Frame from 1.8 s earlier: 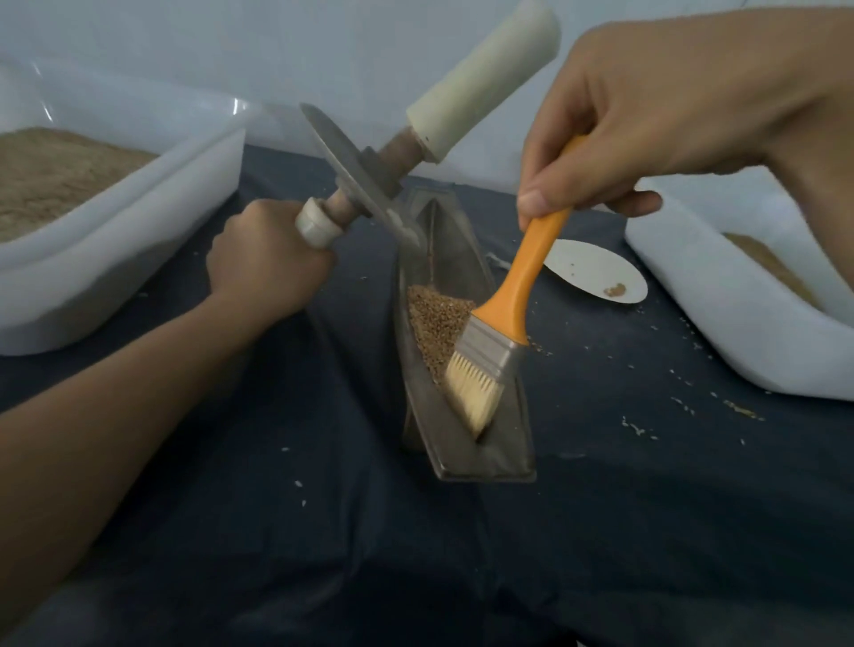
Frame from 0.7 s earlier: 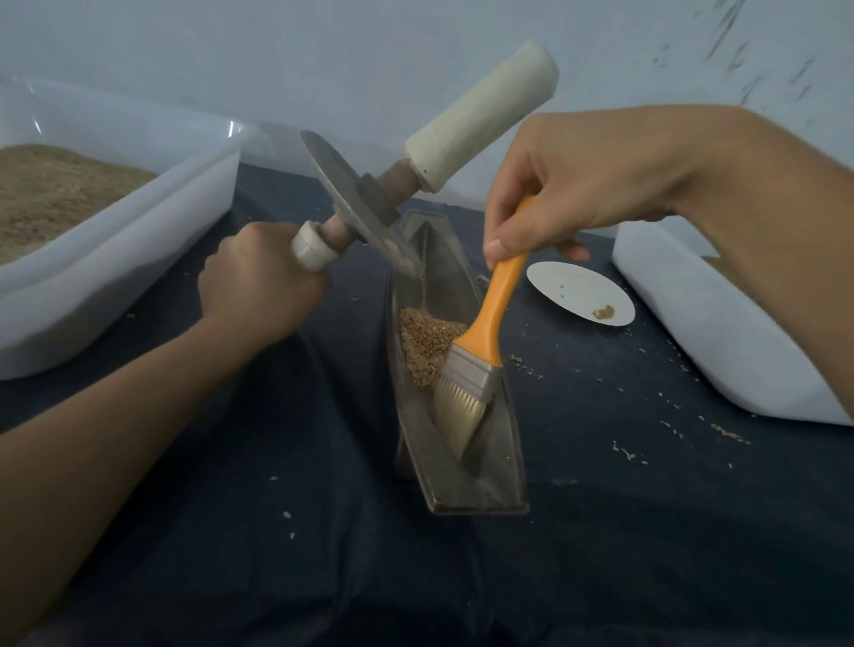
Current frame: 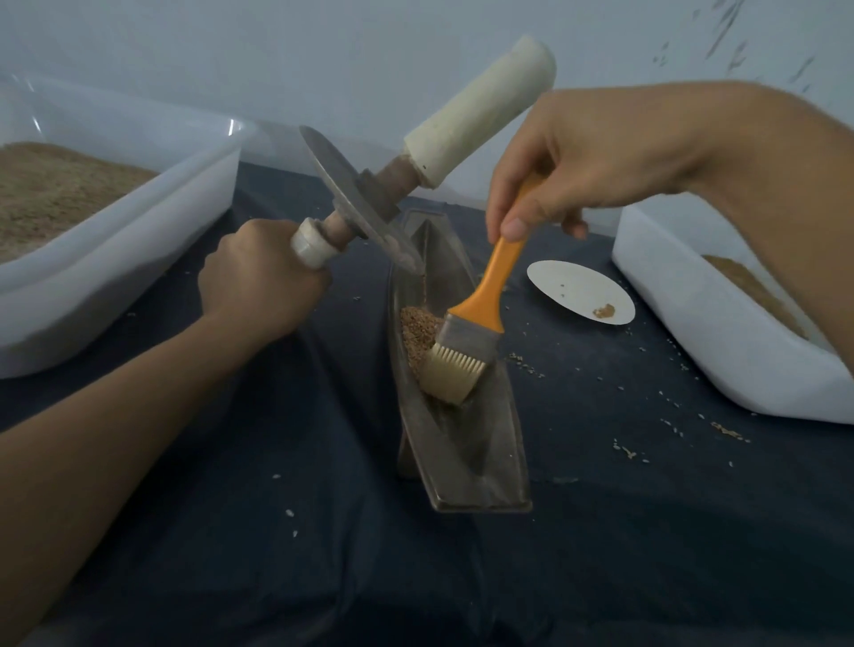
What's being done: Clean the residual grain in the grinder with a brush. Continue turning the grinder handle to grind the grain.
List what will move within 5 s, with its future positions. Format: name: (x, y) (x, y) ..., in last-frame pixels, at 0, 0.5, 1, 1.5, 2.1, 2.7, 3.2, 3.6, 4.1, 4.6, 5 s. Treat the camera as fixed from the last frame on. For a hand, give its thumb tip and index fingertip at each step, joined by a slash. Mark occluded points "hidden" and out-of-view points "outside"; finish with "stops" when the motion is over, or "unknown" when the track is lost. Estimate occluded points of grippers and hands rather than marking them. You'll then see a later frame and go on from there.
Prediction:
orange-handled brush: (486, 302) (492, 300) (489, 292) (475, 282) (514, 243) (461, 273) (603, 224) (638, 305) stops
metal grinding wheel with two white handles: (363, 203) (361, 205) (360, 206) (363, 208) (360, 204) (338, 196) (358, 201) (426, 231) (448, 254) (442, 270) (455, 327)
left hand: (317, 269)/(306, 268) (317, 268)/(305, 267) (317, 270)/(306, 269) (316, 268)/(306, 270) (312, 265)/(304, 269) (302, 248)/(295, 262) (316, 242)/(305, 258) (345, 248)/(339, 247) (335, 265)/(351, 234) (345, 269)/(355, 249) (312, 331)/(332, 307)
right hand: (502, 241)/(496, 244) (497, 236)/(495, 239) (492, 231)/(489, 237) (474, 225)/(486, 236) (525, 167)/(540, 184) (470, 236)/(501, 253) (625, 227)/(628, 238) (648, 348)/(645, 307) (566, 331)/(599, 233) (491, 297)/(504, 276) (530, 367)/(550, 338)

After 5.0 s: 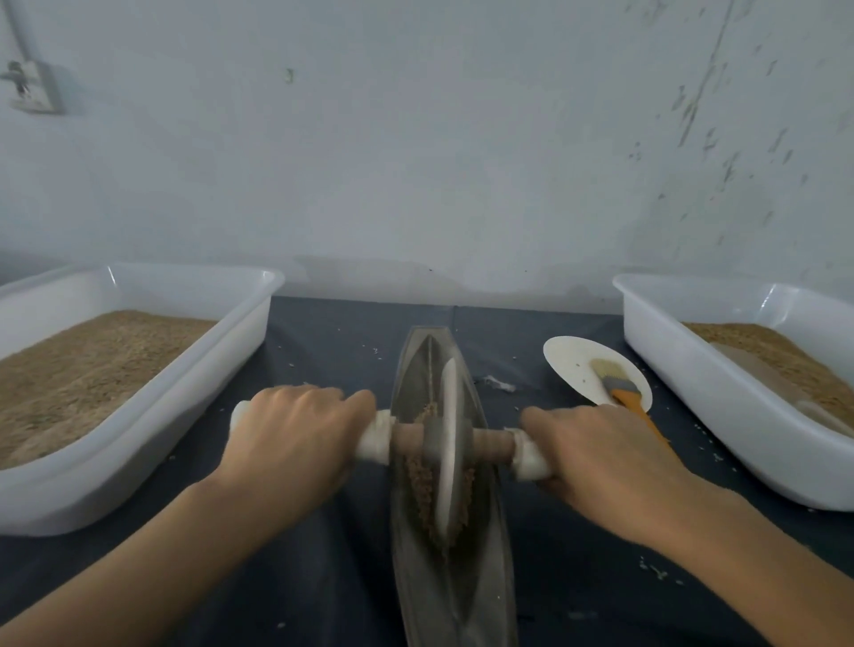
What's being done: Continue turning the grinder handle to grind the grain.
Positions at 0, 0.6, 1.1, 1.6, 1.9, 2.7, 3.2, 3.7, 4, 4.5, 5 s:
metal grinding wheel with two white handles: (451, 446) (435, 387) (431, 356) (446, 442) (430, 356) (443, 388) (435, 353) (448, 434) (442, 362) (438, 387) (441, 473)
left hand: (320, 461)/(333, 440) (355, 399)/(350, 387) (368, 361)/(363, 351) (371, 428)/(364, 402) (374, 358)/(365, 346) (365, 397)/(360, 374) (379, 358)/(376, 343) (368, 427)/(367, 406) (382, 372)/(376, 351) (377, 392)/(372, 371) (322, 507)/(330, 462)
right hand: (535, 479)/(544, 451) (525, 425)/(520, 395) (507, 365)/(505, 345) (530, 435)/(522, 416) (506, 360)/(504, 340) (512, 417)/(517, 396) (494, 366)/(496, 348) (517, 455)/(518, 428) (497, 386)/(501, 368) (507, 399)/(507, 381) (576, 515)/(556, 464)

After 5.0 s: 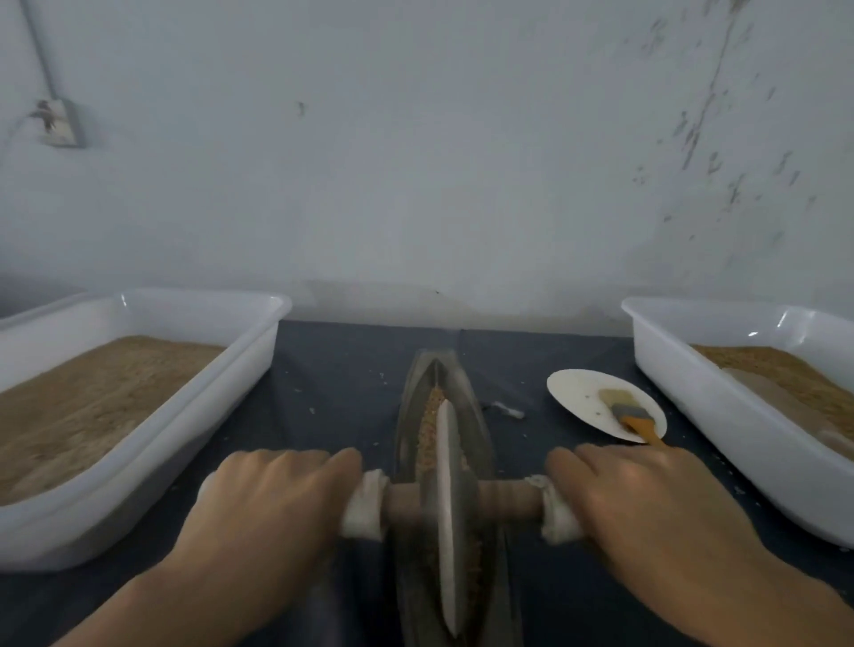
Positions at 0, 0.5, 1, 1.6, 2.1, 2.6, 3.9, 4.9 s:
metal grinding wheel with two white handles: (448, 507) (434, 421) (445, 379) (457, 426) (467, 511) (447, 392) (450, 379) (465, 500)
left hand: (327, 542)/(335, 495) (364, 434)/(354, 422) (371, 381)/(367, 369) (364, 414)/(365, 396) (298, 531)/(314, 506) (369, 409)/(364, 389) (375, 370)/(374, 361) (306, 521)/(316, 492)
right hand: (591, 553)/(569, 499) (531, 430)/(525, 412) (502, 391)/(509, 373) (523, 438)/(533, 418) (610, 559)/(594, 513) (520, 418)/(528, 401) (501, 388)/(513, 373) (569, 533)/(578, 497)

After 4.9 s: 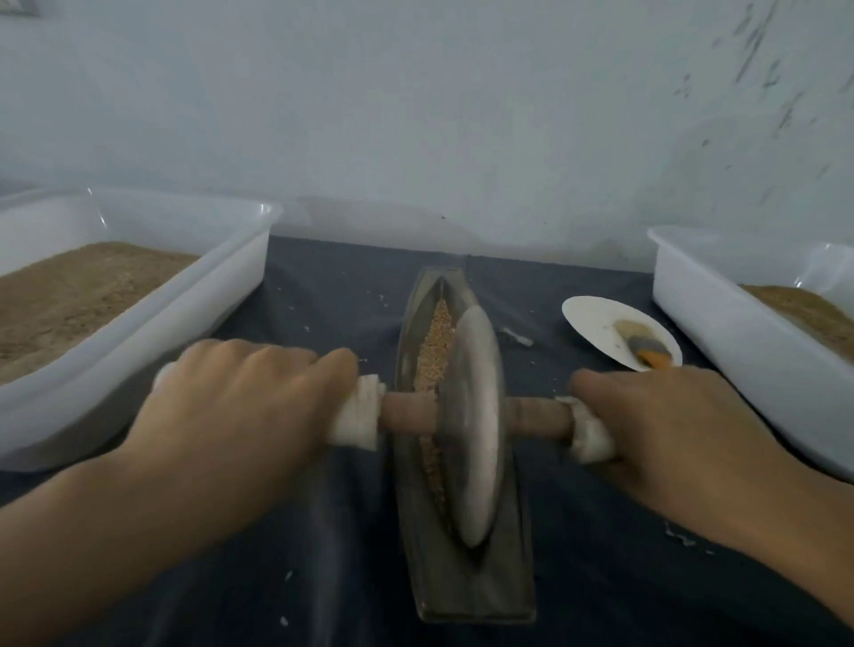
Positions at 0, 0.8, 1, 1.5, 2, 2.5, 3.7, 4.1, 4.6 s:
metal grinding wheel with two white handles: (474, 419) (474, 427) (465, 335) (470, 444) (450, 343) (455, 308) (475, 429) (454, 304) (453, 344)
left hand: (300, 433)/(310, 402) (296, 452)/(318, 404) (362, 329)/(366, 309) (327, 465)/(331, 414) (373, 348)/(366, 329) (376, 311)/(375, 292) (313, 455)/(321, 402) (375, 307)/(370, 290) (365, 340)/(355, 324)
right hand: (581, 457)/(598, 420) (586, 495)/(595, 434) (516, 355)/(535, 338) (580, 500)/(588, 432) (518, 365)/(527, 341) (514, 326)/(518, 307) (564, 480)/(581, 424) (511, 330)/(522, 310) (528, 361)/(535, 336)

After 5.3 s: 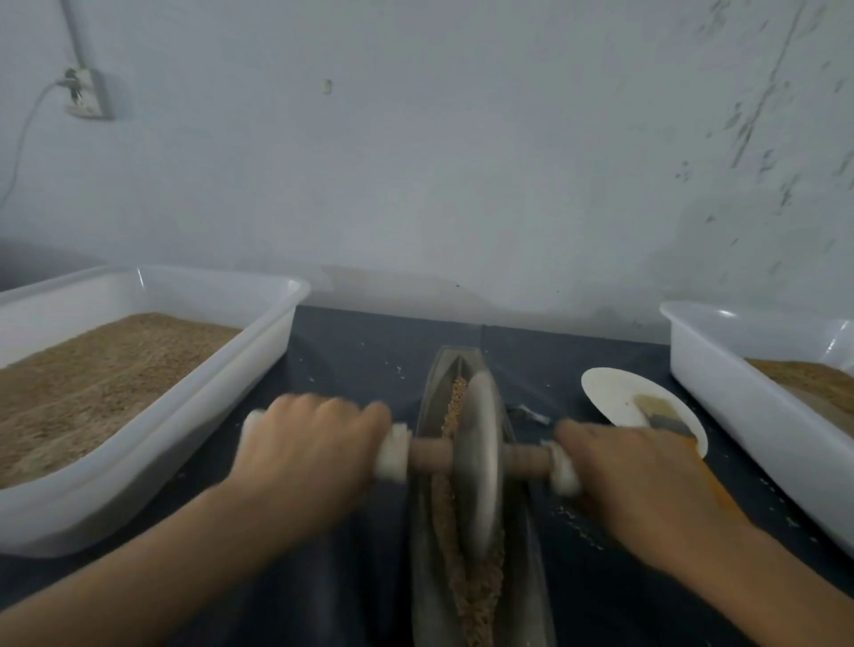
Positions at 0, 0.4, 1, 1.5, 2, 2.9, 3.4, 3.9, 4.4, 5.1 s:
metal grinding wheel with two white handles: (479, 460) (478, 457) (473, 388) (473, 423) (484, 525) (478, 451) (500, 523) (462, 385) (478, 446) (488, 450)
left hand: (367, 450)/(363, 422) (371, 478)/(368, 441) (394, 388)/(388, 370) (379, 419)/(374, 399) (325, 556)/(318, 515) (369, 456)/(367, 428) (334, 529)/(346, 495) (392, 385)/(383, 372) (368, 435)/(371, 414) (366, 452)/(367, 429)
right hand: (565, 482)/(572, 452) (569, 516)/(578, 481) (536, 414)/(549, 397) (562, 461)/(570, 437) (621, 571)/(604, 517) (559, 479)/(569, 453) (607, 584)/(621, 524) (537, 396)/(543, 379) (569, 465)/(577, 442) (577, 489)/(589, 471)

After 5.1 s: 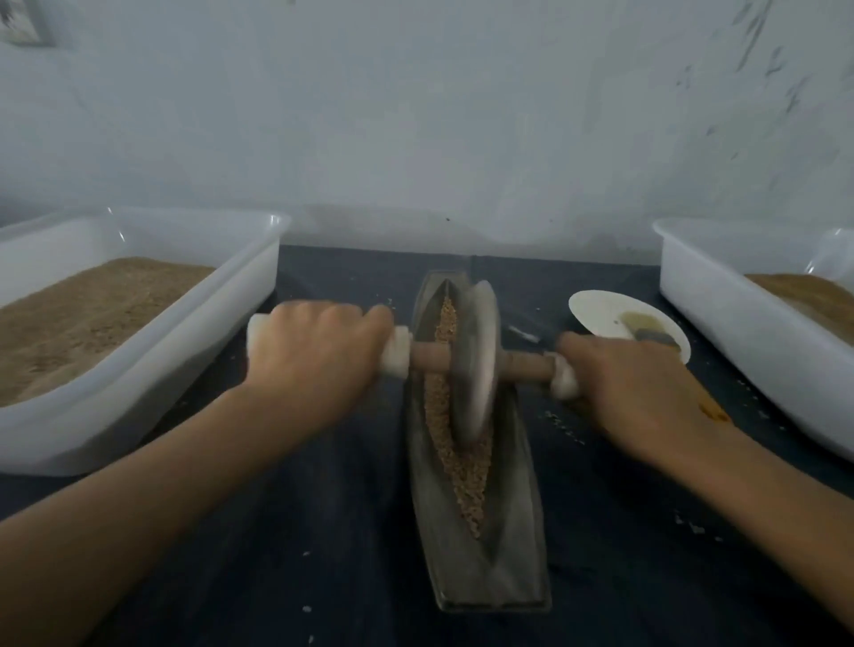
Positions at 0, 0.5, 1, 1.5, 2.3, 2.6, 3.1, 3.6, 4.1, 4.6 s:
metal grinding wheel with two white handles: (476, 362) (471, 396) (455, 286) (480, 389) (456, 361) (453, 331) (456, 313) (488, 421) (458, 358) (457, 296)
left hand: (359, 370)/(358, 346) (328, 418)/(329, 395) (379, 283)/(375, 275) (349, 385)/(357, 355) (373, 356)/(367, 333) (381, 334)/(372, 320) (381, 311)/(371, 300) (316, 441)/(330, 407) (360, 379)/(353, 358) (377, 293)/(369, 281)
right hand: (563, 394)/(574, 375) (601, 428)/(610, 403) (524, 292)/(535, 278) (561, 403)/(578, 385) (558, 366)/(556, 342) (539, 342)/(541, 323) (530, 324)/(538, 304) (599, 473)/(609, 426) (570, 396)/(568, 367) (525, 306)/(538, 289)

